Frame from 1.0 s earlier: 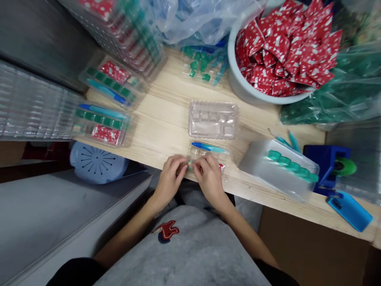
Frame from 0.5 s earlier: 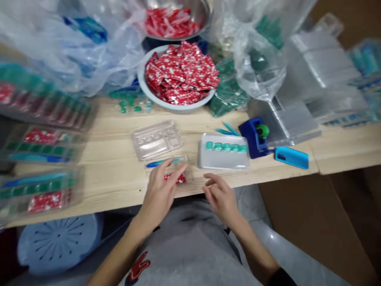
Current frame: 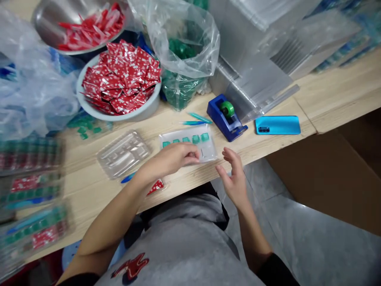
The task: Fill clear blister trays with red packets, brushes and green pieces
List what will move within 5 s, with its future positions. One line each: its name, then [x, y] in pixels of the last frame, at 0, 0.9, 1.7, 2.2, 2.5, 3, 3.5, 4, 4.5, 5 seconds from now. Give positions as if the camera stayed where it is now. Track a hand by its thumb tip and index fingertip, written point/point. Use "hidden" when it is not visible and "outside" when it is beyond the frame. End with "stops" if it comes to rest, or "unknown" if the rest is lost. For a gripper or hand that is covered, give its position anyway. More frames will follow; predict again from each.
clear blister lid with five green pieces: [187, 145] [187, 145] [187, 145] [187, 147] [187, 143] [171, 151] [167, 155] [91, 158] [131, 187] [147, 180]
left hand: [198, 160]/[197, 163] [198, 160]/[194, 163] [199, 160]/[198, 162] [197, 162]/[199, 166] [195, 159]/[198, 162] [187, 162]/[188, 163] [178, 170]/[180, 175] [45, 191]/[70, 198] [95, 199]/[106, 207] [118, 196]/[120, 197]
right hand: [217, 165]/[222, 149] [201, 163]/[214, 137] [201, 163]/[213, 137] [204, 162]/[212, 138] [209, 162]/[216, 138] [184, 183]/[193, 151] [176, 191]/[183, 158] [218, 143]/[217, 127] [153, 186]/[146, 171] [159, 184]/[154, 175]

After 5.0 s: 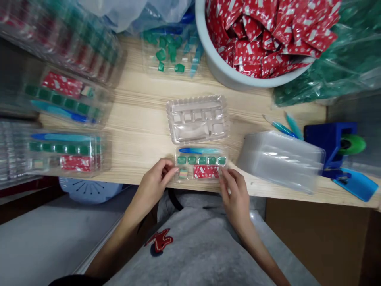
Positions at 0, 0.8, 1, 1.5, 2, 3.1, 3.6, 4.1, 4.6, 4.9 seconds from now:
clear blister lid with five green pieces: [202, 164] [256, 177] stops
handful of green pieces: hidden hidden hidden outside [373, 184] [348, 185] [341, 180] [343, 182] [374, 193] [354, 193]
left hand: [176, 169]/[173, 169] [253, 165]/[264, 157] [236, 156]/[242, 150] [252, 157]/[257, 154] [348, 180]/[379, 167] [316, 179]/[350, 170] [323, 193]/[341, 198] [193, 46]/[181, 40] [331, 197]/[373, 193] [341, 195]/[332, 193]
right hand: [221, 180]/[218, 167] outside unknown

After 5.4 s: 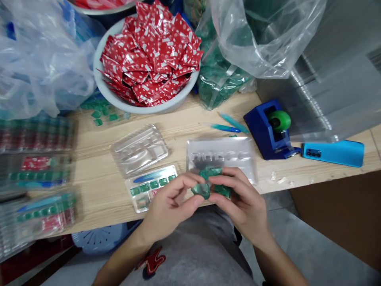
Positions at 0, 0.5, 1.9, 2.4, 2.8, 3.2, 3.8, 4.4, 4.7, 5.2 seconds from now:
handful of green pieces: [215, 182] [237, 169] [224, 186] [236, 193] [234, 171] [221, 156] [238, 155] [238, 176] [235, 182] [233, 182]
green square piece: [201, 189] [191, 164] [196, 156] stops
green square piece: hidden hidden [211, 183] [213, 198] [211, 167] [206, 157] stops
left hand: [204, 194]/[201, 192] [192, 171]/[195, 158] [206, 193]/[211, 195] [205, 193]/[203, 196] [203, 168]/[208, 163] [200, 157]/[207, 153] [204, 161]/[209, 158] [213, 174]/[217, 176] [218, 178]/[209, 177] [214, 189]/[219, 182]
right hand: [209, 193]/[209, 181] [223, 174]/[221, 168] [218, 190]/[218, 192] [218, 194]/[230, 194] [217, 166]/[218, 165] [212, 153]/[207, 159] [232, 156]/[223, 135] [222, 183]/[217, 165] [223, 180]/[220, 177] [216, 180]/[221, 170]

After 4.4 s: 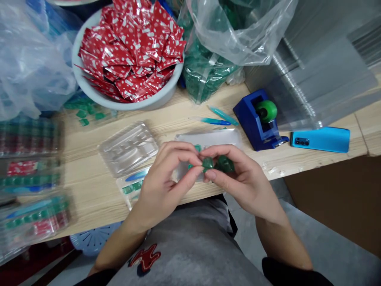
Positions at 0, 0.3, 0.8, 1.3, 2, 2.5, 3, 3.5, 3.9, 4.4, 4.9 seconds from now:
handful of green pieces: [220, 164] [217, 171] [215, 171] [219, 160] [215, 174] [227, 181] [223, 151] [236, 147] hidden hidden hidden
green square piece: hidden hidden hidden hidden [204, 167] [214, 180] [208, 147] stops
green square piece: hidden hidden hidden hidden hidden hidden hidden hidden [238, 157] [230, 159] [221, 147]
left hand: [197, 165]/[200, 166] [199, 167]/[191, 167] [198, 179]/[202, 172] [86, 103]/[82, 110] [194, 174]/[204, 164] [202, 175]/[206, 178] [200, 146]/[206, 142] [213, 152]/[220, 150] [221, 158]/[234, 151] [215, 156]/[218, 158] [188, 155]/[192, 153]
right hand: [205, 173]/[199, 155] [205, 170]/[202, 166] [198, 169]/[204, 160] [213, 159]/[208, 145] [198, 178]/[190, 152] [207, 187]/[212, 178] [206, 150]/[213, 146] [237, 153]/[232, 135] [238, 167]/[243, 151] [226, 162]/[230, 154] [219, 144]/[218, 142]

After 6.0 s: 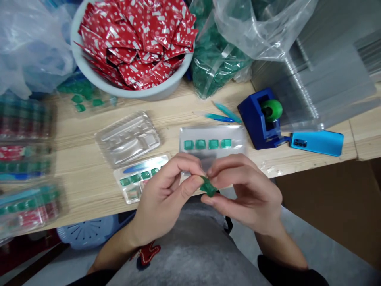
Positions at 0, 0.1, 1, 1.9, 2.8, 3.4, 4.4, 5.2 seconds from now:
green square piece: [208, 186] [207, 186] [208, 175] [226, 197] [225, 199] [223, 209] [241, 144] [238, 145]
left hand: [203, 174]/[205, 178] [203, 173]/[205, 176] [202, 165]/[204, 168] [231, 190]/[232, 193] [226, 187]/[225, 194] [219, 198]/[222, 199] [219, 170]/[226, 170] [219, 169]/[218, 175]
right hand: [202, 197]/[208, 190] [207, 195]/[210, 194] [214, 179]/[214, 169] [235, 199]/[232, 197] [231, 201]/[244, 207] [229, 211]/[238, 209] [242, 147]/[236, 141] [236, 147]/[226, 141]

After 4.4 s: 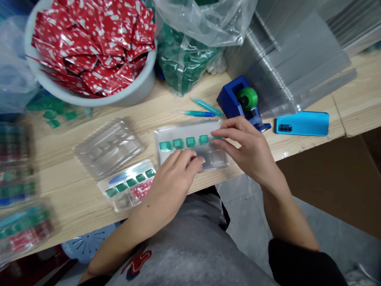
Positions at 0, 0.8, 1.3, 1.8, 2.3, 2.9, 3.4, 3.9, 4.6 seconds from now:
red and white packet: hidden hidden hidden hidden hidden hidden [111, 69] [106, 196] [126, 210]
left hand: [198, 167]/[206, 166] [200, 165]/[200, 172] [54, 121]/[58, 118] unknown
right hand: [217, 140]/[210, 135] [214, 141]/[203, 136] [211, 139]/[207, 133] [230, 143]/[227, 118] [213, 138]/[210, 137] [223, 134]/[224, 108] [180, 139]/[167, 131] [145, 200]/[121, 177] [133, 208]/[118, 208]

